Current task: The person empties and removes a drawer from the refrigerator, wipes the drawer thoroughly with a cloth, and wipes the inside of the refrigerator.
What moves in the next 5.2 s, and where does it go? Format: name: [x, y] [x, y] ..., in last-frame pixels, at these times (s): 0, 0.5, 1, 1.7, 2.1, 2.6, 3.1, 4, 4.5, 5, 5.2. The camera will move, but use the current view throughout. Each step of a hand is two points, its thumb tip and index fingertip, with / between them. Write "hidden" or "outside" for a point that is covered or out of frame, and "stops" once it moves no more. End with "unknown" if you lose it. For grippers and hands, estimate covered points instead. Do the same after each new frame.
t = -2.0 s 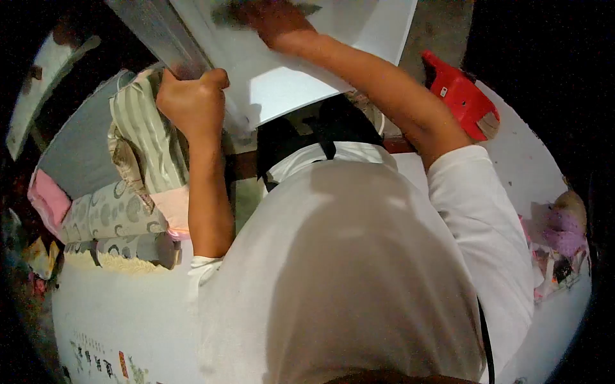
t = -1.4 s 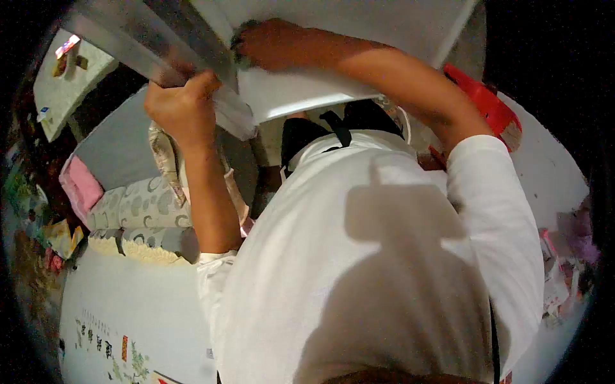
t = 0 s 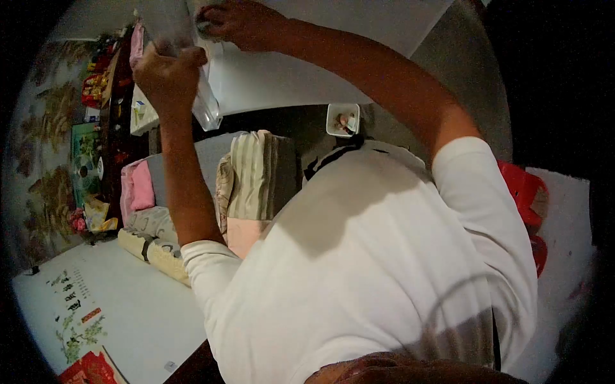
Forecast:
white plastic refrigerator drawer with clear front: [293, 53] [276, 41] [259, 30] [264, 26] [272, 18] [270, 3] outside [284, 7] [253, 21] [251, 21] [238, 30]
gray-green cleaning cloth: [204, 21] [247, 15] [279, 14] [291, 30] [297, 39] outside outside [324, 41] [297, 22] [316, 36] [286, 14]

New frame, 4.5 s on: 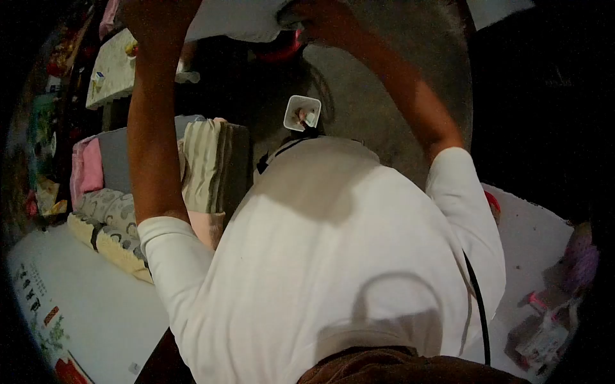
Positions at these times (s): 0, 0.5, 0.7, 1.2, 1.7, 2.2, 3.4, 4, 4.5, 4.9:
white plastic refrigerator drawer with clear front: [245, 15] [240, 12] [224, 22] [240, 32] [245, 22] [260, 9] [288, 23] [297, 25] [302, 10] outside
gray-green cleaning cloth: [289, 18] [304, 37] [282, 9] [277, 14] [298, 96] outside outside outside outside outside
left hand: outside outside outside [161, 6]/[151, 10] outside/[160, 1] [198, 14]/[180, 9] [209, 28]/[200, 17] [228, 39]/[214, 26] [206, 14]/[198, 18] [225, 22]/[206, 10]
right hand: [308, 30]/[297, 20] [309, 26]/[304, 12] outside [288, 14]/outside [308, 95]/[300, 83] [273, 3]/outside [217, 15]/[225, 3] outside outside outside

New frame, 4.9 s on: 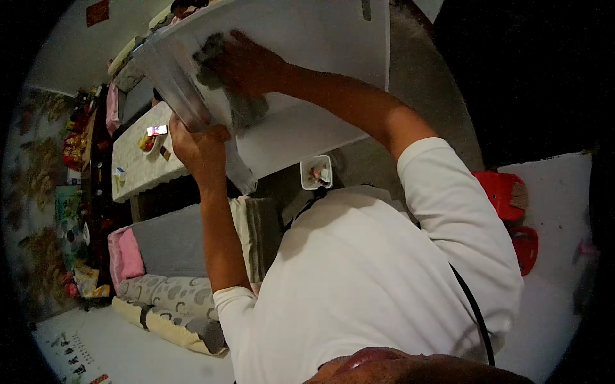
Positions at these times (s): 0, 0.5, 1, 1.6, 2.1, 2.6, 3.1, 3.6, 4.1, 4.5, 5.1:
white plastic refrigerator drawer with clear front: [279, 82] [260, 75] [262, 90] [251, 117] [243, 113] [251, 109] [234, 109] [258, 115] [242, 111] [234, 110] [232, 108]
gray-green cleaning cloth: [229, 82] [259, 36] [271, 57] [263, 84] [233, 115] [247, 129] [220, 89] [230, 101] [248, 149] [245, 90] [256, 85]
left hand: [219, 125]/[202, 117] [212, 126]/[200, 122] [223, 125]/[203, 117] [207, 125]/[202, 132] [199, 136]/[187, 128] [208, 132]/[193, 127] [201, 133]/[181, 123] [218, 131]/[203, 126] [200, 125]/[185, 125] [194, 119]/[181, 121] [197, 122]/[182, 118]
right hand: [227, 81]/[209, 62] [267, 12]/outside [274, 27]/[297, 2] [269, 90]/[278, 79] [230, 116]/[232, 107] [232, 131]/[239, 121] [234, 108]/[227, 96] [246, 119]/[241, 110] [265, 159]/[259, 150] [257, 90]/[247, 81] [264, 88]/[261, 78]

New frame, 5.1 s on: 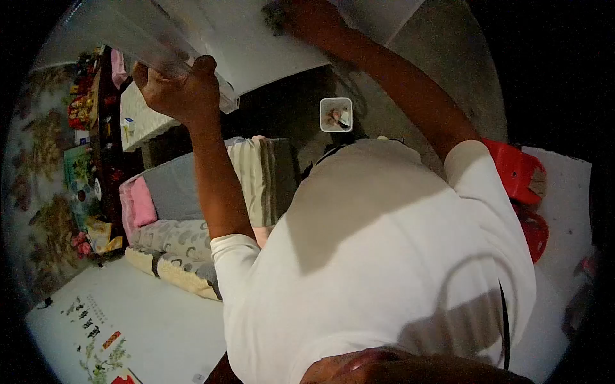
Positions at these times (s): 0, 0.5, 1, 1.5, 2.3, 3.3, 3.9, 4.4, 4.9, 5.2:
white plastic refrigerator drawer with clear front: [245, 38] [277, 41] [251, 49] [248, 58] [202, 89] [283, 216] [286, 276] [288, 282] [281, 289] [281, 296]
gray-green cleaning cloth: [276, 17] [220, 31] [238, 41] [313, 49] [245, 69] [224, 218] [261, 204] [284, 212] [302, 219] [310, 222]
left hand: [201, 56]/[182, 54] [219, 57]/[195, 60] [207, 73]/[190, 70] [190, 81]/[172, 82] [170, 145]/[149, 143] [302, 264]/[284, 267] [305, 306]/[300, 308] [307, 308]/[300, 305] [272, 333]/[264, 334] [282, 338]/[275, 341]
right hand: [286, 20]/[282, 10] [223, 34]/[221, 22] [244, 45]/[242, 39] [330, 63]/[316, 49] [258, 74]/[253, 68] [247, 224]/[230, 216] [256, 205]/[244, 196] [251, 207]/[252, 210] [281, 235]/[284, 235] [283, 237]/[287, 242]

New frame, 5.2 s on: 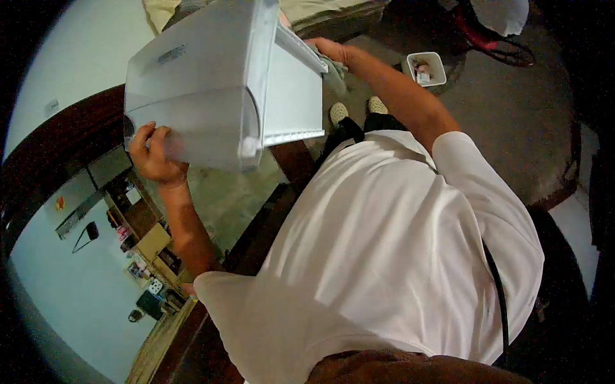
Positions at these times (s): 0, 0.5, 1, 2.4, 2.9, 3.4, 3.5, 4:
white plastic refrigerator drawer with clear front: [226, 86] [203, 87] [231, 81] [249, 72] [278, 78] [281, 87] [279, 87] [265, 90]
gray-green cleaning cloth: [333, 73] [310, 39] [284, 30] [254, 31] outside [333, 16] [333, 17] [345, 37]
left hand: [175, 132]/[162, 128] [164, 167]/[143, 150] [209, 129]/[213, 124] [226, 117]/[224, 132] [234, 118]/[221, 123] [238, 119]/[229, 128] [234, 120]/[228, 131] [223, 120]/[226, 131]
right hand: [298, 48]/[291, 57] [304, 37]/[284, 22] [286, 41]/[273, 28] [264, 28]/[242, 24] outside [295, 14]/[299, 10] [296, 15]/[301, 11] outside/[301, 6]

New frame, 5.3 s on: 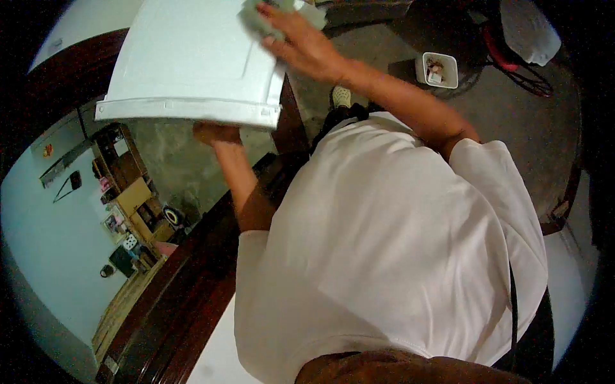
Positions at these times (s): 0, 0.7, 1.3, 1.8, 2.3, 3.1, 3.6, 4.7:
white plastic refrigerator drawer with clear front: [197, 62] [237, 89] [247, 82] [224, 100] [203, 127] [134, 146] [100, 124] [95, 68]
gray-green cleaning cloth: [269, 19] [255, 25] [264, 17] [215, 36] [171, 76] [121, 107] [98, 95] [93, 49]
left hand: [195, 115]/[203, 95] [243, 126]/[250, 113] [251, 135]/[259, 128] [266, 158]/[274, 154] [266, 165]/[274, 161] [154, 163]/[161, 164] [105, 155]/[110, 156] [88, 78]/[87, 79]
right hand: [265, 44]/[258, 11] [250, 16]/[242, 7] outside [213, 37]/[208, 32] [170, 79]/[174, 78] [118, 107]/[127, 105] [85, 99]/[90, 102] [92, 47]/[94, 45]

